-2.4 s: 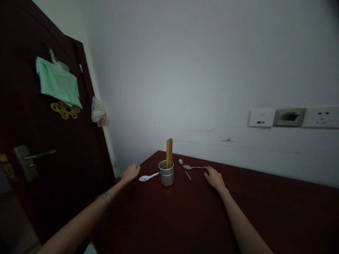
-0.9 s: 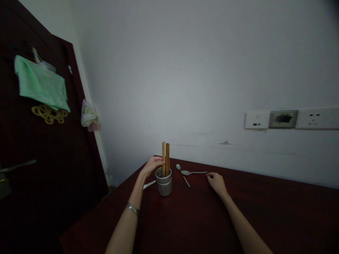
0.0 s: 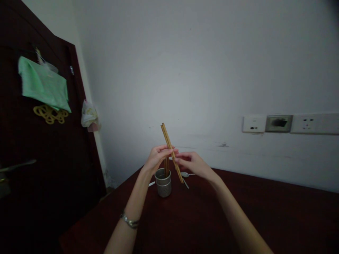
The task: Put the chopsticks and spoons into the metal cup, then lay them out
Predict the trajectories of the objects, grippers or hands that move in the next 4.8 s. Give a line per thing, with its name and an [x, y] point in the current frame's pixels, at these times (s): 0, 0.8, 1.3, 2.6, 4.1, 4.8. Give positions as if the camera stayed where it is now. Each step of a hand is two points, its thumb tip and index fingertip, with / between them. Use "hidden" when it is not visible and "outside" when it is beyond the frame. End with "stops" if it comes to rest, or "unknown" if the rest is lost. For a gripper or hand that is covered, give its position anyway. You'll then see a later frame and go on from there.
wooden chopstick: [171, 152] [164, 158] [136, 204] [121, 228] stops
wooden chopstick: [173, 153] [179, 162] [189, 195] [194, 198] [198, 201] [198, 201]
left hand: [173, 151]/[175, 148] [166, 151]/[164, 150] [146, 196]/[144, 195] [135, 201]/[137, 201] [165, 158]/[166, 157] [167, 142]/[171, 139]
right hand: [176, 160]/[172, 159] [177, 167]/[180, 168] [190, 200]/[191, 200] [200, 197]/[199, 197] [209, 190]/[206, 192] [204, 183]/[201, 183]

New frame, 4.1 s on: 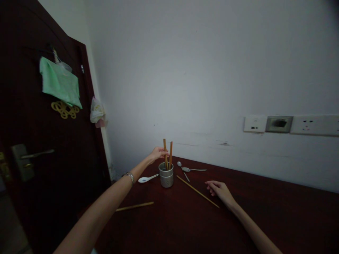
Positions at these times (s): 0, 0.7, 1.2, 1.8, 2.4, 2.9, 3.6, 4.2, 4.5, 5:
wooden chopstick: [166, 152] [169, 145] [180, 172] [184, 176] [178, 214] [176, 210] [175, 213] stops
wooden chopstick: hidden [172, 144] [183, 176] [200, 172] [202, 166] [207, 166] [210, 166] hidden hidden hidden
left hand: [169, 153]/[169, 152] [171, 137]/[175, 135] [181, 161]/[184, 159] [178, 164]/[175, 163] [180, 206]/[181, 196] [178, 206]/[181, 197] [178, 203]/[179, 192] [164, 154]/[166, 149] [155, 148]/[156, 144] [164, 153]/[161, 147]
right hand: [208, 183]/[205, 184] [204, 175]/[201, 176] [181, 177]/[178, 175] [197, 169]/[197, 170] [204, 171]/[204, 170] [210, 168]/[209, 169] [213, 168]/[212, 168] unknown

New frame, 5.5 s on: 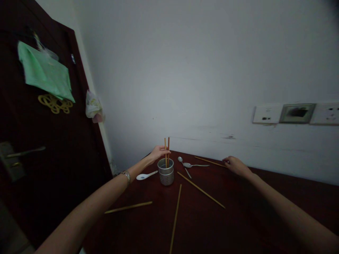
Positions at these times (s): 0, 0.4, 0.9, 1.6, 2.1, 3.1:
wooden chopstick: [166, 152] [163, 149] [161, 133] [144, 141] [153, 158] [153, 159]
reddish wooden chopstick: [168, 152] [165, 148] [164, 132] [184, 148] [176, 161] hidden
left hand: [171, 152]/[170, 151] [167, 146]/[167, 146] [167, 124]/[169, 123] [152, 135]/[151, 133] [154, 161]/[153, 161] [153, 162]/[152, 162]

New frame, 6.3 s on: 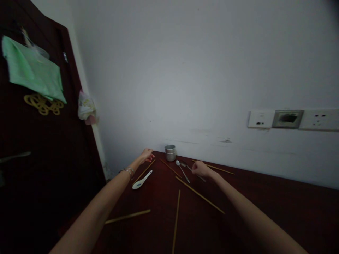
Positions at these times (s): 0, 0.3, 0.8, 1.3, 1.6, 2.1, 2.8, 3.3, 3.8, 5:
large metal spoon: [190, 169] [167, 183] [162, 189] stops
left hand: [153, 150]/[154, 153] [149, 153]/[150, 154] [150, 157]/[151, 159] [164, 161]/[165, 163] [201, 176]/[206, 177] [264, 225]/[257, 205] [264, 226]/[261, 214] [263, 225]/[260, 213] [263, 226]/[261, 215] [174, 165]/[171, 165]
right hand: [194, 173]/[194, 174] [167, 184]/[169, 187] [159, 192]/[162, 191] [174, 179]/[177, 185] [229, 184]/[227, 185] [312, 235]/[299, 227] [314, 249]/[300, 234] [315, 249]/[302, 234] [319, 252]/[304, 237] [203, 195]/[202, 192]

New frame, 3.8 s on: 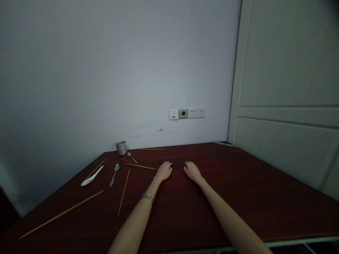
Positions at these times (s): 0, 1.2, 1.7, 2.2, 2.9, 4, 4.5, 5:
wooden chopstick: [141, 167] [141, 167] [141, 164] [156, 152] [170, 158] [166, 164] stops
reddish wooden chopstick: [121, 159] [121, 159] [125, 161] [138, 160] [159, 158] [164, 164] stops
left hand: [171, 168]/[172, 164] [125, 158]/[122, 159] [125, 159]/[124, 159] [125, 147]/[125, 148] [161, 155]/[161, 156] [166, 160]/[165, 162] [166, 162]/[166, 163] [166, 159]/[165, 162]
right hand: [185, 167]/[184, 165] [144, 167]/[144, 166] [145, 165]/[144, 167] [161, 157]/[161, 157] [170, 158]/[169, 157] [163, 164]/[165, 163] stops

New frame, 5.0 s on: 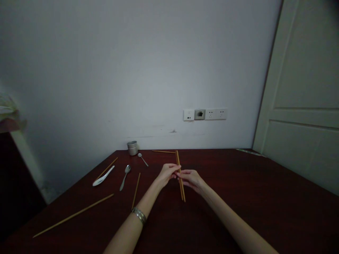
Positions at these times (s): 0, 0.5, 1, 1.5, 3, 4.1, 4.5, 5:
wooden chopstick: [181, 176] [177, 180] [178, 181] [176, 183] [179, 191] stops
reddish wooden chopstick: [179, 176] [175, 180] [175, 181] [174, 183] [177, 193] stops
left hand: [181, 166]/[180, 170] [177, 164]/[175, 167] [178, 165]/[175, 168] [176, 169]/[174, 170] [172, 168]/[172, 171] [108, 174]/[108, 176] [90, 208]/[95, 201] [88, 207]/[91, 208]
right hand: [177, 174]/[178, 174] [174, 178]/[176, 177] [174, 179]/[176, 178] [173, 180]/[175, 179] [176, 179]/[178, 183] [173, 156]/[171, 156] [170, 153]/[169, 154] [168, 154]/[166, 155]

